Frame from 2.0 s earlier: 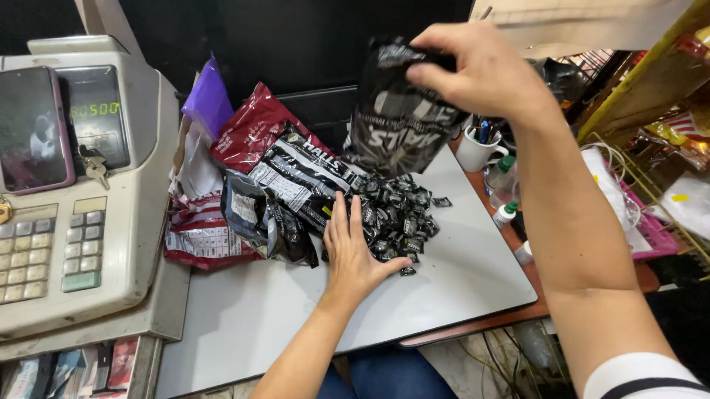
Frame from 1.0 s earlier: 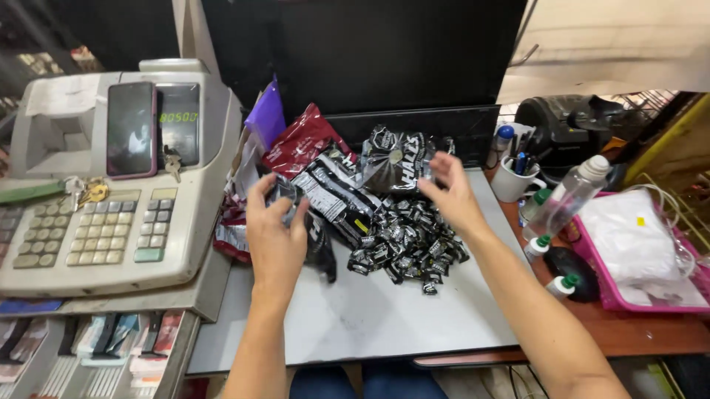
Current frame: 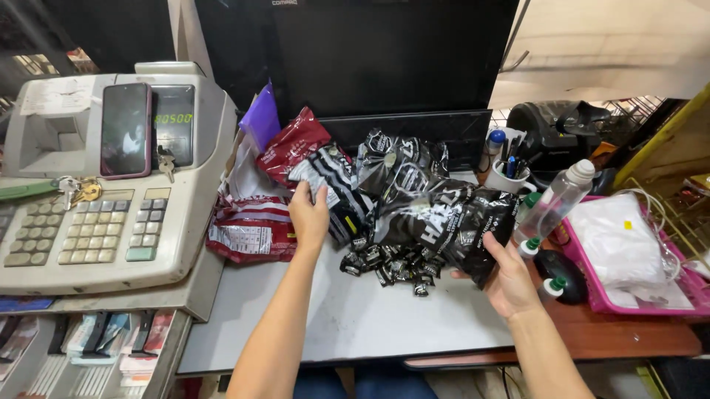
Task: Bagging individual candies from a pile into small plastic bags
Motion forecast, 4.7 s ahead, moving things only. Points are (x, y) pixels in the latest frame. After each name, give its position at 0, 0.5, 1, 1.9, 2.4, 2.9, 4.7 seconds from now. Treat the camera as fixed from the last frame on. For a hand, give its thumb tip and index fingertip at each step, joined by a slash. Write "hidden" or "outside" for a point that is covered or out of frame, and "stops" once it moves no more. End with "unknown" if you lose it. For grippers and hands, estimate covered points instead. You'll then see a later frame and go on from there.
black Halls candy bag: (444, 222) (378, 190) (351, 182) (365, 201) stops
black striped Halls candy bag: (335, 191) (225, 159) (214, 211) (339, 273) (375, 313) (392, 348) outside
left hand: (323, 190)/(316, 195) (211, 154)/(206, 168) (197, 205)/(192, 225) (320, 276)/(309, 281) (366, 288)/(358, 285) (369, 319)/(380, 329) outside
right hand: (489, 232)/(476, 226) (396, 184)/(405, 169) (366, 151)/(376, 141) (371, 227)/(359, 206) (394, 260)/(399, 240) (410, 329)/(412, 328) outside

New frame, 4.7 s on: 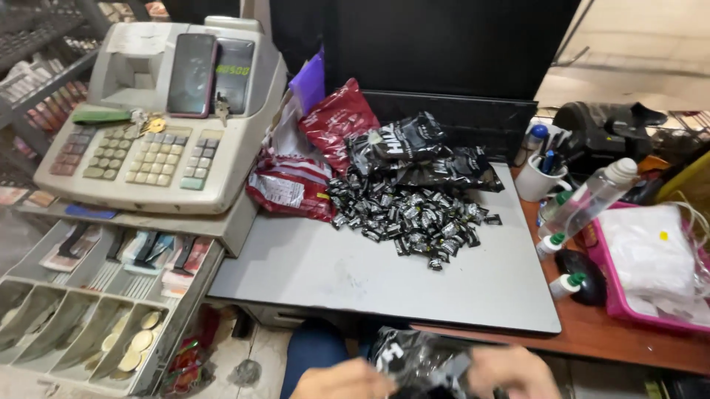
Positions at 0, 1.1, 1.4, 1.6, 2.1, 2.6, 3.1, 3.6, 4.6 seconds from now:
black striped Halls candy bag: (422, 364) (469, 211) (438, 184) (429, 174) (424, 152) (413, 135) (411, 126) (421, 135) (421, 119)
left hand: (394, 393)/outside (419, 253)/(396, 213) (423, 251)/(370, 188) (422, 250)/(371, 186) (428, 256)/(387, 194) (424, 255)/(382, 193) (421, 255)/(380, 193) (422, 255)/(391, 195) (446, 323)/(461, 270)
right hand: (510, 392)/(484, 396) (477, 214)/(495, 197) (420, 166)/(430, 138) (406, 153)/(420, 131) (416, 115)/(415, 113) (417, 96)/(414, 97) (416, 83)/(426, 91) (412, 88)/(412, 83) (468, 115)/(483, 106)

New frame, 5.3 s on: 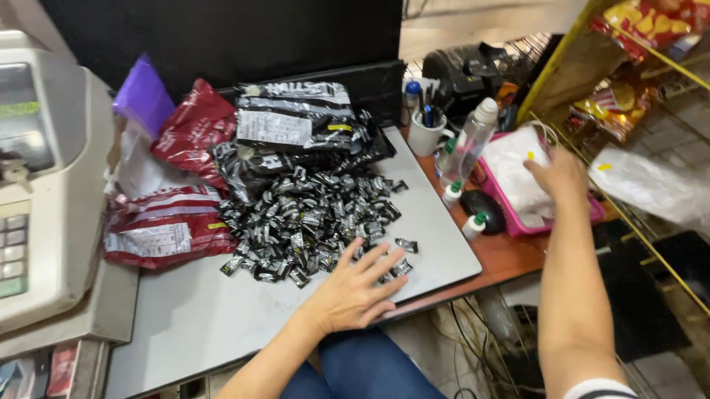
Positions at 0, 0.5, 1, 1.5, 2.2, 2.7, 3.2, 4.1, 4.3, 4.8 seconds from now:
white pack of plastic bags: (517, 168) (583, 125) (277, 187) (231, 199) (237, 206) (179, 140) (198, 160) stops
small clear plastic bag: hidden hidden hidden hidden (298, 253) (324, 197) (330, 244) (325, 214) (325, 207) (325, 227)
left hand: (395, 306)/(404, 280) (398, 281)/(392, 254) (286, 193)/(274, 185) (231, 198)/(225, 196) (214, 199)/(211, 194) (161, 143)/(153, 143) (356, 216)/(305, 156) (309, 219)/(297, 181) (295, 193)/(282, 206) (306, 193)/(301, 212)
right hand: (524, 162)/(549, 154) (597, 130)/(612, 124) (325, 146)/(328, 123) (305, 202)/(303, 204) (318, 249)/(318, 254) (400, 223)/(395, 227) (339, 178)/(340, 169) (350, 161)/(358, 149) (339, 163)/(354, 148) (318, 199)/(337, 181)

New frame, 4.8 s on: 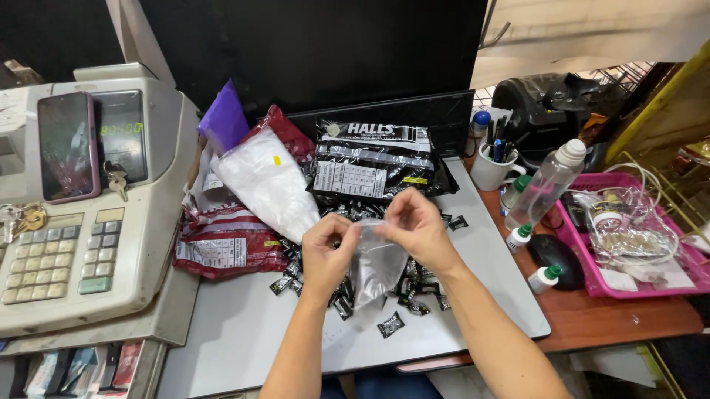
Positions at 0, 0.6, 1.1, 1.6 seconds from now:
small clear plastic bag: (375, 260) (374, 204) (389, 205) (353, 182)
black wrapped candy: hidden hidden (445, 283) (457, 295)
left hand: (360, 224)/(353, 242) (356, 199)/(360, 195) (346, 186)/(380, 176) (316, 171)/(347, 157)
right hand: (371, 230)/(393, 214) (391, 207)/(388, 192) (440, 256)/(431, 234) (453, 303)/(445, 302)

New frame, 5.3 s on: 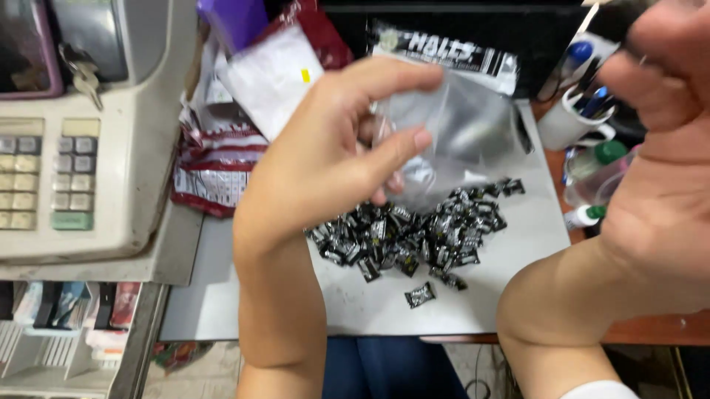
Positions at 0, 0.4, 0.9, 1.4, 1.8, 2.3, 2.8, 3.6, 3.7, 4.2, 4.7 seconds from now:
small clear plastic bag: (449, 139) (457, 261) (441, 263) (419, 262) (425, 264) (417, 239) (417, 246) (421, 246) (422, 244) (425, 241) (429, 252)
few black wrapped candies: hidden hidden hidden hidden hidden hidden hidden hidden hidden (458, 216) (514, 184)
left hand: (429, 136)/(443, 78) (432, 233)/(464, 204) (412, 245)/(434, 214) (400, 262)/(414, 218) (410, 276)/(421, 216) (410, 255)/(403, 186) (422, 259)/(413, 191) (415, 258)/(405, 190) (412, 259)/(402, 192) (413, 252)/(405, 190) (421, 263)/(413, 199)
right hand: outside/(697, 26) (496, 197)/(486, 170) (452, 203)/(447, 195) (469, 231)/(474, 211) (457, 256)/(448, 231) (480, 232)/(478, 224) (451, 236)/(454, 231) (465, 237)/(455, 220) (477, 231)/(473, 216) (456, 224)/(455, 213) (511, 194)/(511, 176)

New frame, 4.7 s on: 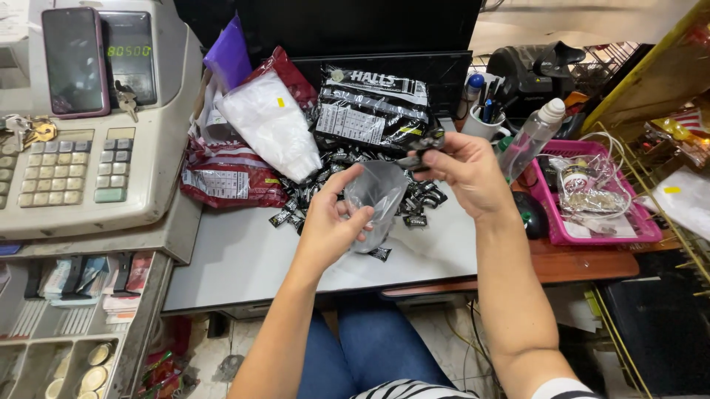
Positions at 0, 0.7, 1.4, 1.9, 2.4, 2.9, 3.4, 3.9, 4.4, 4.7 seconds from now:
small clear plastic bag: (375, 204) (369, 203) (365, 211) (367, 205) (372, 210) (360, 197) (358, 193) (363, 214) (363, 216) (354, 217)
few black wrapped candies: (422, 150) (377, 166) hidden hidden hidden hidden hidden hidden hidden hidden
black wrapped candy: hidden hidden hidden (430, 200) (406, 171) hidden hidden hidden hidden hidden
black wrapped candy: hidden hidden hidden hidden hidden hidden hidden (396, 228) (388, 181) hidden
left hand: (370, 211)/(360, 169) (365, 210)/(355, 167) (362, 208)/(352, 166) (359, 210)/(346, 166) (372, 213)/(359, 168) (354, 205)/(335, 159) (351, 205)/(334, 154) (357, 213)/(344, 172) (360, 218)/(347, 175) (351, 217)/(335, 173)
right hand: (420, 155)/(420, 145) (394, 169)/(376, 159) (368, 188)/(342, 168) (424, 212)/(424, 194) (397, 183)/(397, 159) (399, 217)/(398, 200) (375, 232)/(363, 218) (400, 239)/(389, 230) (405, 183)/(394, 184) (375, 190)/(356, 168)

